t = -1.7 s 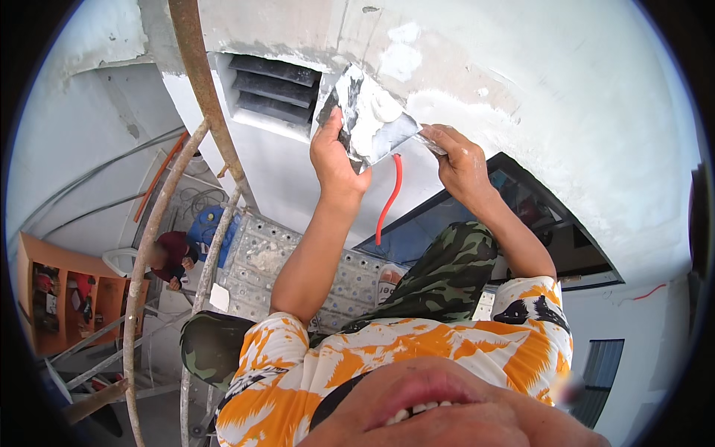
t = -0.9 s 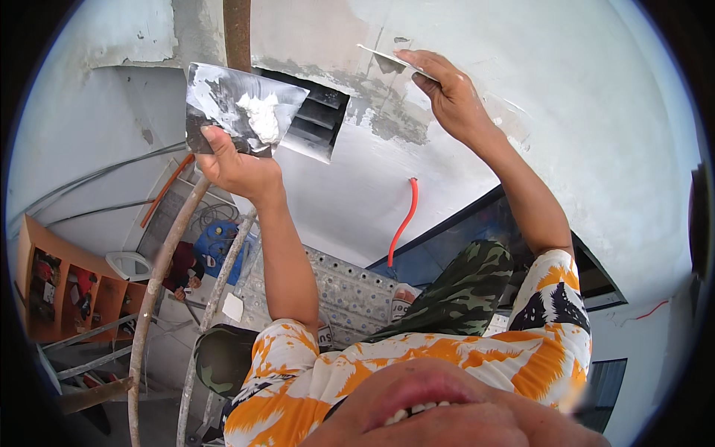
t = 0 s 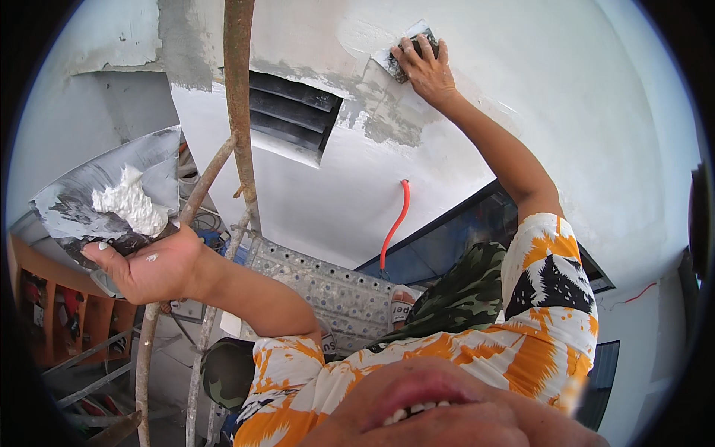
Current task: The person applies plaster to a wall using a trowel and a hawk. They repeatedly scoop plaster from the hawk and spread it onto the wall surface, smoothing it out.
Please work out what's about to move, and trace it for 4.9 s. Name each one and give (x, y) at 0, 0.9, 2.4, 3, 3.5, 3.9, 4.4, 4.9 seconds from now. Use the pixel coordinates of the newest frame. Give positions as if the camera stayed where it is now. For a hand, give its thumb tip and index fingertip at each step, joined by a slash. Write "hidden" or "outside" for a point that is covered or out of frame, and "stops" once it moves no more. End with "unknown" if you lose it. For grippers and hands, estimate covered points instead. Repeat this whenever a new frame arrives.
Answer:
wide metal plastering blade (hawk): (114, 199) (124, 191) (174, 190) (151, 199) (423, 168) (390, 155) (363, 169) (184, 135)
small metal plastering trowel: (406, 51) (482, 90) (360, 36) (520, 131) (515, 160) (450, 192) (449, 190) (355, 71)
left hand: (83, 247)/(77, 214) (89, 223)/(90, 187) (129, 235)/(126, 180) (112, 241)/(105, 189) (399, 162)/(405, 159) (355, 145)/(367, 137) (349, 141)/(350, 141) (152, 139)/(159, 129)
right hand: (413, 66)/(396, 48) (487, 104)/(475, 83) (363, 49)/(350, 34) (521, 145)/(520, 124) (512, 181)/(510, 157) (467, 192)/(446, 182) (460, 183)/(425, 185) (360, 84)/(344, 71)

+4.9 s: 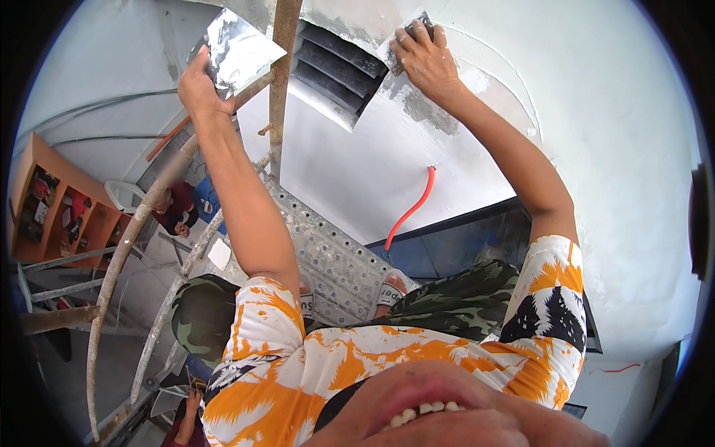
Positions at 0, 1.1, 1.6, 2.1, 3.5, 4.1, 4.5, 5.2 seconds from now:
wide metal plastering blade (hawk): (235, 54) (202, 85) (203, 86) (219, 84) (195, 84) (403, 157) (424, 114) (400, 170)
small metal plastering trowel: (408, 42) (532, 167) (439, 35) (515, 97) (538, 182) (449, 177) (441, 168) (484, 166)
left hand: (204, 48)/(213, 44) (183, 76)/(194, 69) (184, 80)/(196, 65) (198, 73)/(212, 62) (179, 75)/(191, 64) (395, 141)/(407, 142) (406, 119)/(408, 116) (398, 169)/(404, 166)
right hand: (410, 55)/(398, 40) (530, 177)/(532, 157) (449, 47)/(440, 29) (508, 117)/(521, 101) (539, 192)/(537, 173) (453, 186)/(449, 165) (455, 169)/(445, 163) (494, 176)/(486, 164)

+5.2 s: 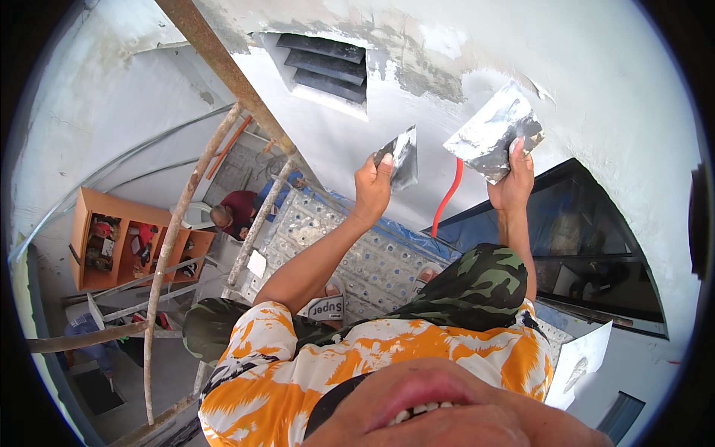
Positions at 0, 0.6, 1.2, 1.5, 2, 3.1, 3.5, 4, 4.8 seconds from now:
wide metal plastering blade (hawk): (399, 159) (377, 133) (268, 95) (200, 112) (207, 109) (197, 115) (189, 116) stops
small metal plastering trowel: (495, 134) (431, 151) (445, 108) (366, 21) (346, 12) (444, 36) (572, 151) (330, 5) (578, 164)
left hand: (395, 159)/(404, 153) (349, 116)/(356, 111) (231, 100)/(237, 99) (175, 122)/(180, 122) (181, 120)/(187, 114) (173, 121)/(182, 122) (166, 125)/(175, 126) (167, 126)/(175, 125) (171, 126)/(178, 116)
right hand: (510, 146)/(497, 132) (471, 157)/(434, 145) (451, 129)/(434, 114) (384, 33)/(360, 24) (361, 27)/(346, 14) (447, 55)/(439, 36) (575, 164)/(569, 139) (345, 25)/(334, 11) (578, 176)/(578, 152)

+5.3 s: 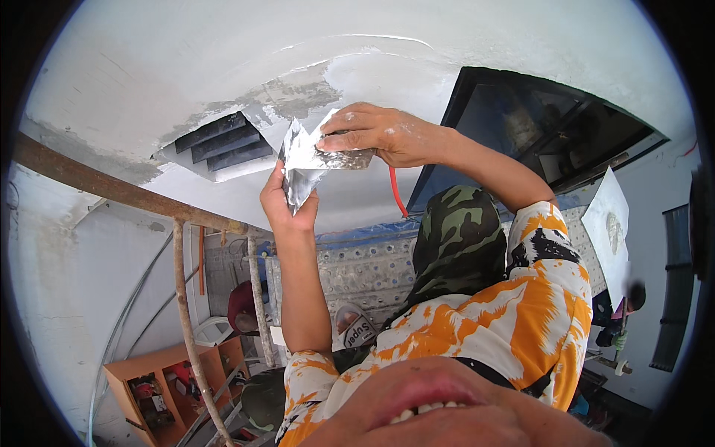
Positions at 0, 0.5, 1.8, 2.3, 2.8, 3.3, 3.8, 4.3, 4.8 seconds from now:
wide metal plastering blade (hawk): (301, 165) (334, 154) (155, 239) (154, 243) (153, 244) (150, 247) (317, 154) (266, 160) (148, 248)
small metal plastering trowel: (338, 145) (373, 131) (244, 76) (433, 76) (231, 78) (464, 63) (346, 121) (331, 149) (229, 104)
left hand: (277, 163)/(289, 149) (334, 179)/(329, 156) (139, 253)/(150, 249) (137, 258)/(151, 256) (139, 256)/(143, 252) (135, 260)/(142, 260) (282, 161)/(289, 148) (267, 181)/(257, 159) (135, 260)/(147, 255)
right hand: (352, 150)/(321, 144) (358, 122)/(349, 122) (258, 83)/(237, 78) (440, 81)/(415, 69) (248, 91)/(236, 83) (473, 71)/(455, 57) (359, 139)/(336, 121) (342, 130)/(330, 135) (249, 107)/(220, 112)

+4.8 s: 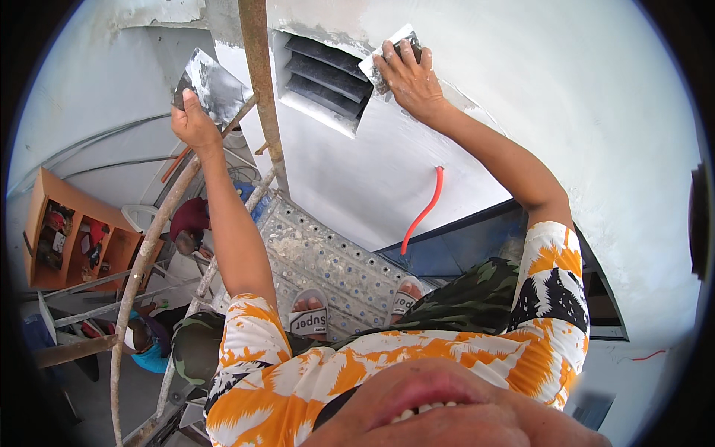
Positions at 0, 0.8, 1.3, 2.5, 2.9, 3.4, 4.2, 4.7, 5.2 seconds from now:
wide metal plastering blade (hawk): (211, 89) (222, 91) (222, 92) (214, 94) (206, 100) (206, 98) (269, 100) (393, 115) (398, 120)
small metal plastering trowel: (391, 58) (413, 76) (374, 58) (389, 49) (490, 139) (376, 41) (511, 183) (451, 140) (438, 150)
left hand: (188, 88)/(202, 95) (202, 86)/(207, 91) (203, 85)/(207, 93) (193, 92)/(202, 102) (181, 97)/(193, 101) (180, 96)/(190, 103) (247, 87)/(257, 77) (376, 80)/(390, 82) (376, 129)/(396, 118)
right hand: (402, 76)/(379, 56) (410, 85)/(400, 67) (384, 72)/(372, 55) (393, 62)/(382, 45) (491, 149)/(484, 127) (381, 64)/(377, 46) (510, 193)/(515, 177) (448, 153)/(442, 128) (460, 137)/(442, 126)

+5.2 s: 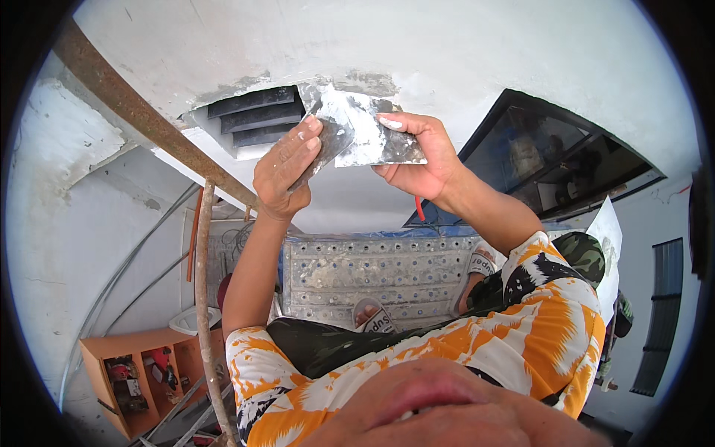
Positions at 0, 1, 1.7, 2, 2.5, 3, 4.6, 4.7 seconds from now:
wide metal plastering blade (hawk): (326, 134) (314, 160) (316, 154) (320, 157) (319, 156) (317, 154) (260, 175) (259, 175)
small metal plastering trowel: (380, 134) (487, 80) (473, 85) (477, 63) (466, 87) (463, 87) (434, 80) (419, 78)
left hand: (314, 153)/(322, 136) (306, 162)/(300, 154) (307, 153)/(302, 150) (311, 156)/(305, 153) (309, 155)/(303, 154) (308, 151)/(301, 153) (240, 179)/(240, 171) (239, 179)/(239, 170)
right hand: (390, 110)/(370, 110) (472, 92)/(492, 82) (457, 91)/(477, 77) (464, 77)/(489, 70) (458, 104)/(479, 91) (456, 105)/(476, 93) (422, 99)/(447, 83) (405, 97)/(431, 76)

